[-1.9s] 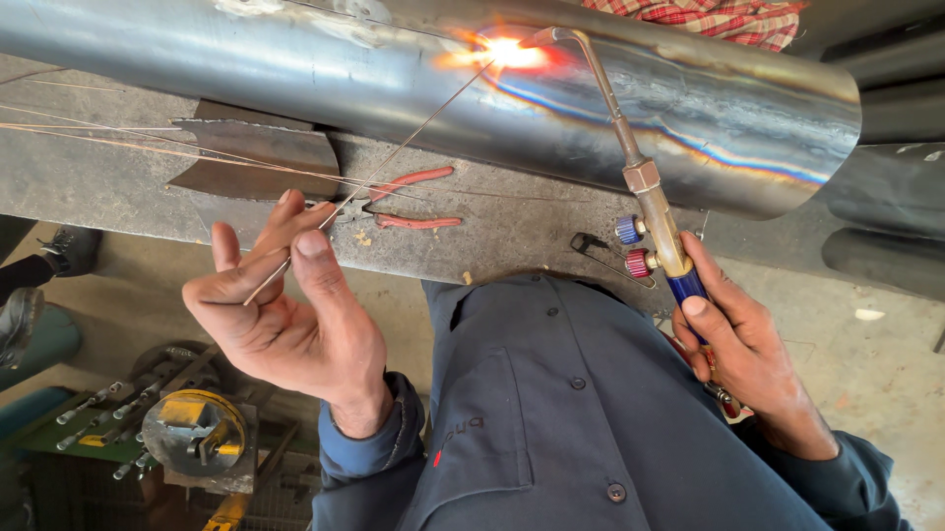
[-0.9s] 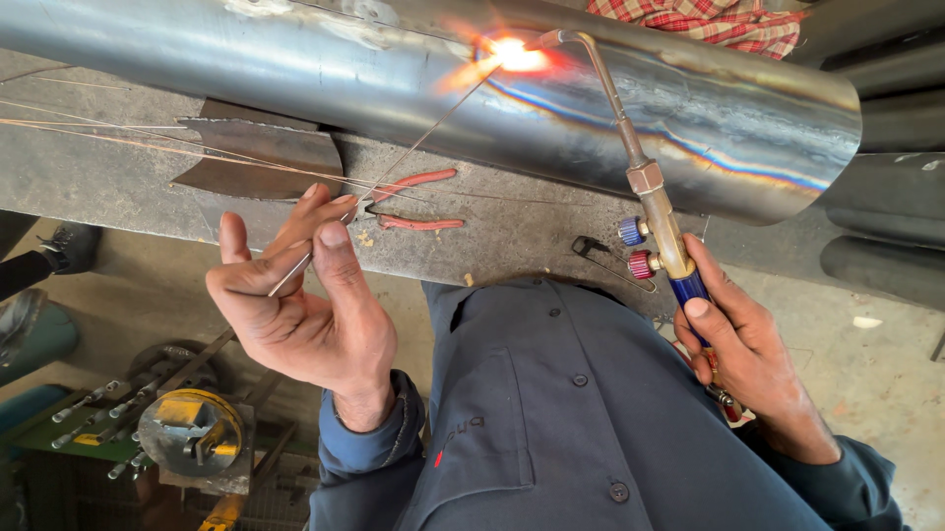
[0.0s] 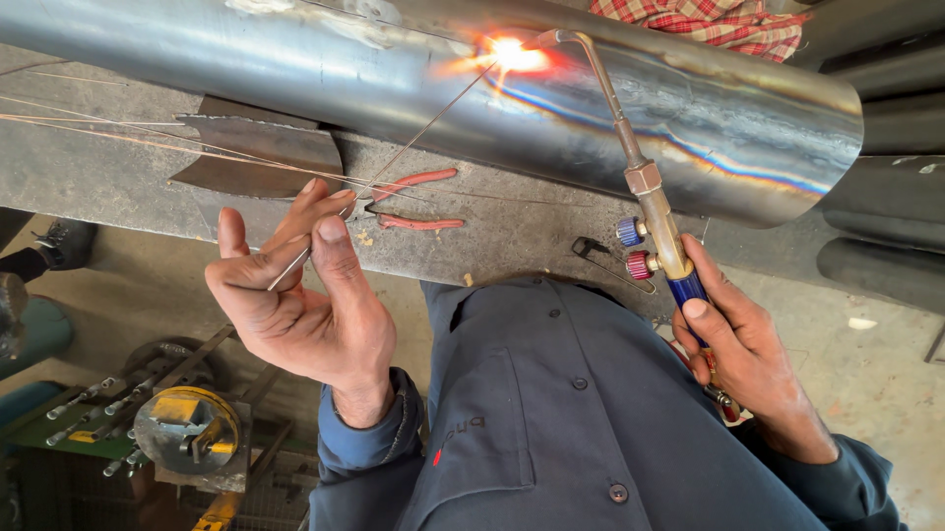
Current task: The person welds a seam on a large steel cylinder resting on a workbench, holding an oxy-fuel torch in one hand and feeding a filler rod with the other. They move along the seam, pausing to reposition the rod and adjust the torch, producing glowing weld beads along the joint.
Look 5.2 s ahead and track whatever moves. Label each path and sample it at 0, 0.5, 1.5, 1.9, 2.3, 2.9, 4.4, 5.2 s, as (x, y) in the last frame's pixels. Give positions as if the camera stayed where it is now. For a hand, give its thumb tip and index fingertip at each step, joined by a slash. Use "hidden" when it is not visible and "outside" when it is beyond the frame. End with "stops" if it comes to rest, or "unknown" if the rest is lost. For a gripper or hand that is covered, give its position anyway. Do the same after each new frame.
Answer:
oxy-fuel torch with blue handle: (651, 204) (649, 203) (645, 201) (655, 203) (638, 190) (649, 196) (640, 201) (639, 202)
short thin filler rod: (380, 177) (376, 177) (372, 172) (379, 180) (344, 177) (385, 182) (383, 170) (379, 167)
left hand: (328, 214)/(304, 245) (325, 213)/(298, 244) (311, 221)/(274, 254) (326, 219)/(293, 252) (272, 241)/(245, 282) (318, 235)/(293, 275) (326, 215)/(301, 248) (324, 212)/(294, 241)
right hand: (690, 305)/(687, 242) (688, 305)/(684, 240) (684, 304)/(681, 239) (690, 306)/(690, 243) (675, 293)/(673, 227) (686, 299)/(682, 233) (677, 300)/(673, 240) (677, 304)/(673, 242)

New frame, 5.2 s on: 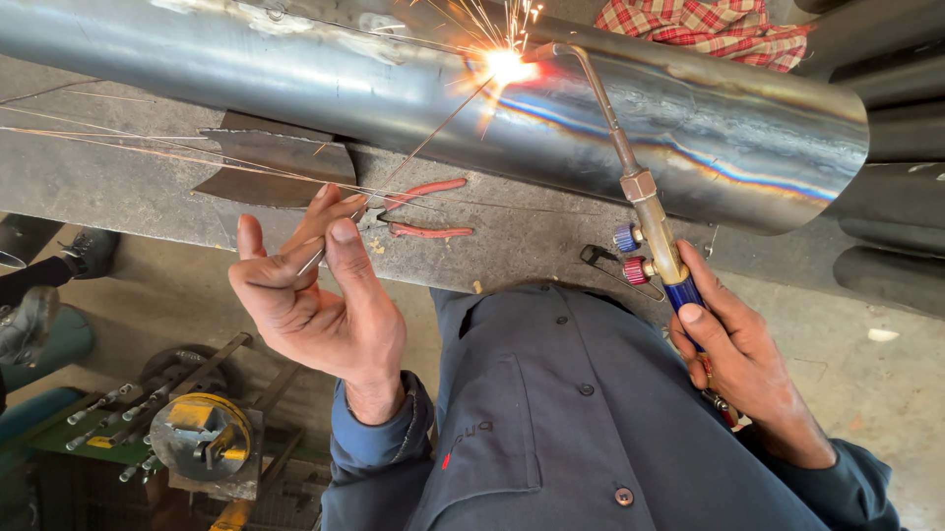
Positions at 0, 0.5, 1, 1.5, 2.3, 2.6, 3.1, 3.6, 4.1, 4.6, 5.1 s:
short thin filler rod: (393, 176) (393, 175) (389, 172) (386, 168) (400, 166) (399, 165) (400, 162) (397, 159) (394, 157) (391, 155) (385, 153)
left hand: (340, 219)/(311, 247) (340, 213)/(315, 247) (339, 211)/(315, 241) (333, 210)/(312, 242) (344, 213)/(323, 238) (342, 211)/(319, 241) (345, 207)/(323, 243) (341, 204)/(320, 243) (339, 201)/(314, 235) (337, 198)/(317, 234) (329, 199)/(310, 229)

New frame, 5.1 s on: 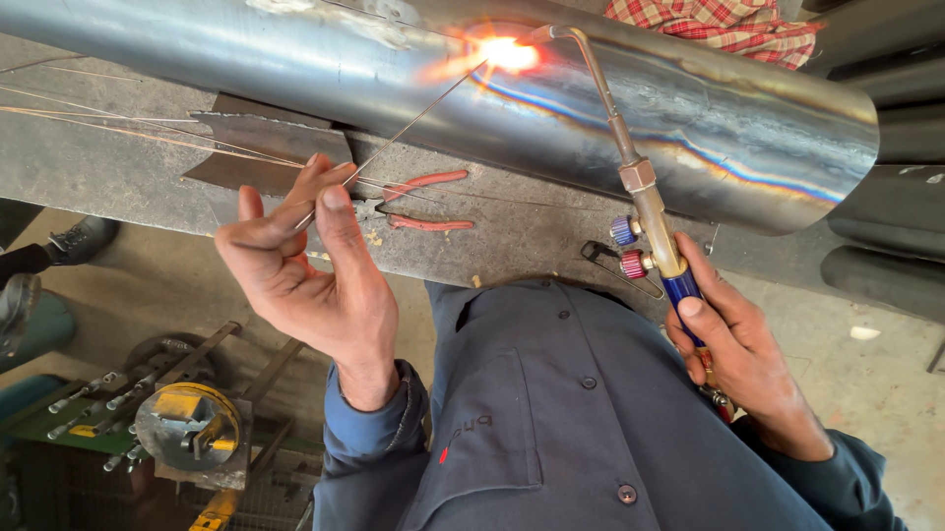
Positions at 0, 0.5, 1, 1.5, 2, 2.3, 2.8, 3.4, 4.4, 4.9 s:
oxy-fuel torch with blue handle: (647, 202) (658, 208) (653, 204) (651, 203) (645, 199) (644, 198) (643, 197) (790, 182) (816, 254) (808, 260)
long thin filler rod: hidden hidden hidden hidden hidden hidden hidden hidden (266, 153) (249, 144)
left hand: (330, 190)/(309, 222) (342, 193)/(320, 230) (350, 183)/(328, 217) (340, 176)/(321, 209) (338, 171)/(321, 206) (337, 171)/(320, 206) (335, 169)/(318, 204) (363, 164)/(335, 174) (393, 150)/(414, 170) (395, 155)/(419, 168)
right hand: (686, 304)/(680, 242) (694, 310)/(690, 246) (691, 308)/(687, 245) (688, 305)/(684, 242) (684, 301)/(680, 239) (684, 300)/(678, 236) (683, 299)/(676, 236) (786, 304)/(772, 213) (812, 329)/(811, 245) (795, 337)/(801, 252)

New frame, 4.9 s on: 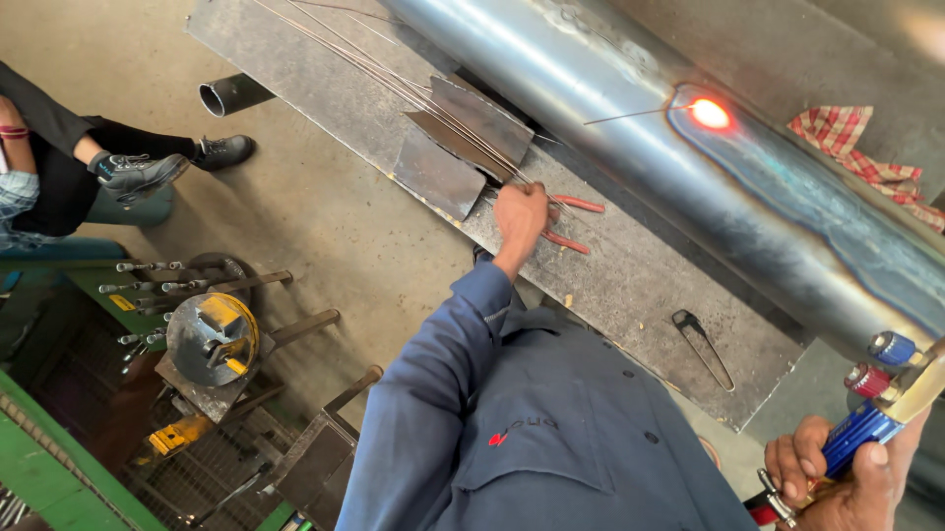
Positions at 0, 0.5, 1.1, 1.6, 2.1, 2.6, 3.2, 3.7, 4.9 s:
oxy-fuel torch with blue handle: (908, 386) (902, 334) (768, 311) (698, 331) (715, 331) (658, 342) (640, 358) stops
long thin filler rod: (439, 117) (453, 125) (389, 162) (314, 206) (358, 253) (354, 244) (347, 229) stops
left hand: (540, 174)/(551, 194) (529, 169)/(549, 176) (439, 183)/(465, 193) (388, 202)/(406, 207) (353, 246)/(340, 250) (398, 223)/(365, 231) (421, 199)/(391, 205) stops
right hand: (880, 449)/(896, 384) (862, 407)/(873, 344) (693, 399)/(743, 346) (628, 415)/(677, 372) (682, 428)/(712, 369) (642, 447)/(668, 384) (628, 463)/(656, 401) (621, 466)/(651, 403) (619, 463)/(648, 401)

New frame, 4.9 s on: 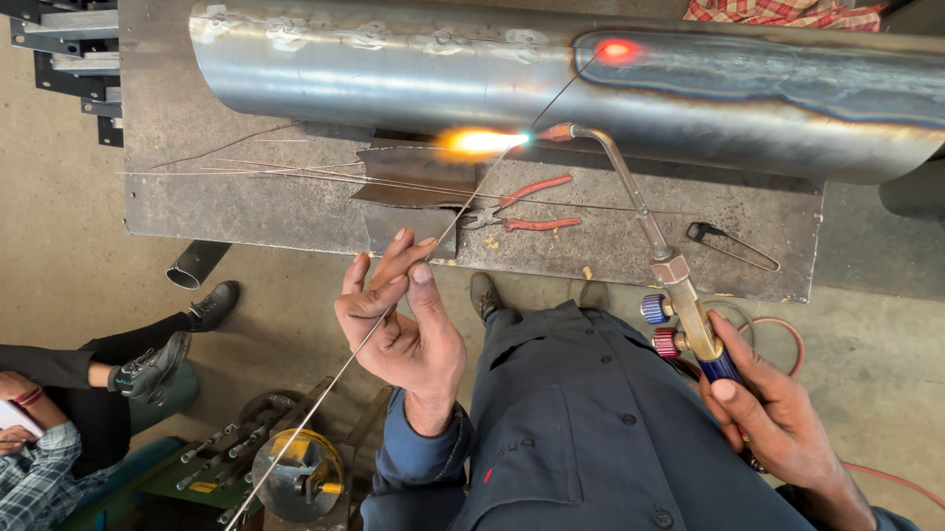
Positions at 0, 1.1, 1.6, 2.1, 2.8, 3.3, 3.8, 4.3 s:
oxy-fuel torch with blue handle: (679, 289) (734, 257) (709, 189) (699, 190) (707, 165) (717, 169) stops
short thin filler rod: (555, 99) (555, 99) (554, 98) (563, 94) (588, 84) (586, 71) stops
long thin filler rod: (369, 335) (378, 326) (385, 295) (408, 288) (412, 299) stops
left hand: (422, 267)/(396, 287) (429, 263)/(403, 284) (411, 268)/(390, 280) (413, 288)/(405, 285) (411, 293)/(394, 322) (401, 294)/(379, 326) (406, 300)/(379, 332) (407, 298)/(382, 333)
right hand: (720, 391)/(713, 321) (752, 369)/(754, 295) (713, 294)/(724, 239) (726, 290)/(729, 234) (760, 257)/(748, 200) (775, 259)/(760, 201) stops

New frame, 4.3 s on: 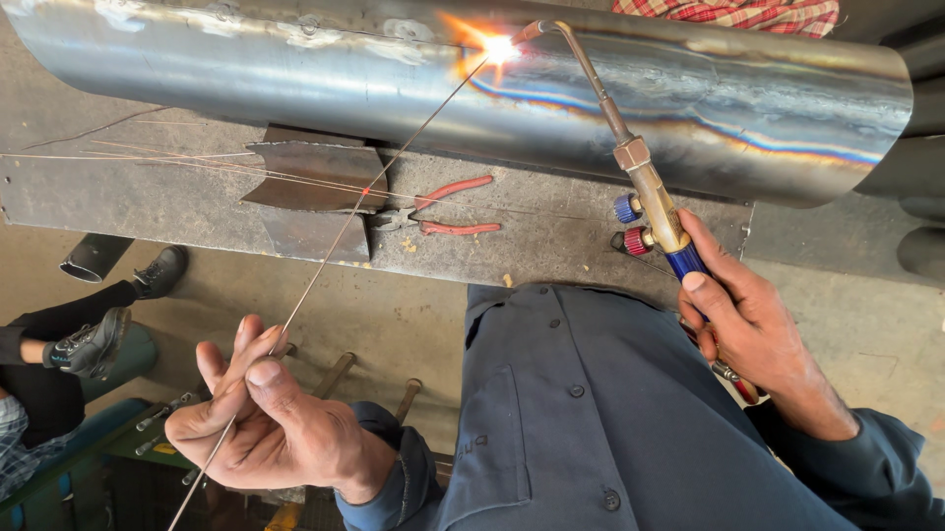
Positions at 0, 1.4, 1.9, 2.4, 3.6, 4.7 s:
oxy-fuel torch with blue handle: (642, 177) (641, 176) (640, 176) (638, 176) (643, 176) (764, 141)
short thin filler rod: (425, 122) (421, 123) (417, 122) (418, 119) (413, 120) (627, 97)
long thin filler rod: (272, 350) (275, 350) (276, 346) (279, 341) (281, 336) (465, 321)
left hand: (251, 358)/(230, 391) (257, 357)/(241, 391) (259, 354)/(239, 387) (262, 347)/(242, 377) (265, 341)/(242, 376) (553, 227)/(591, 191)
right hand: (689, 282)/(685, 214) (690, 280)/(684, 213) (690, 279)/(682, 213) (690, 277)/(682, 212) (694, 278)/(686, 212) (768, 278)/(766, 182)

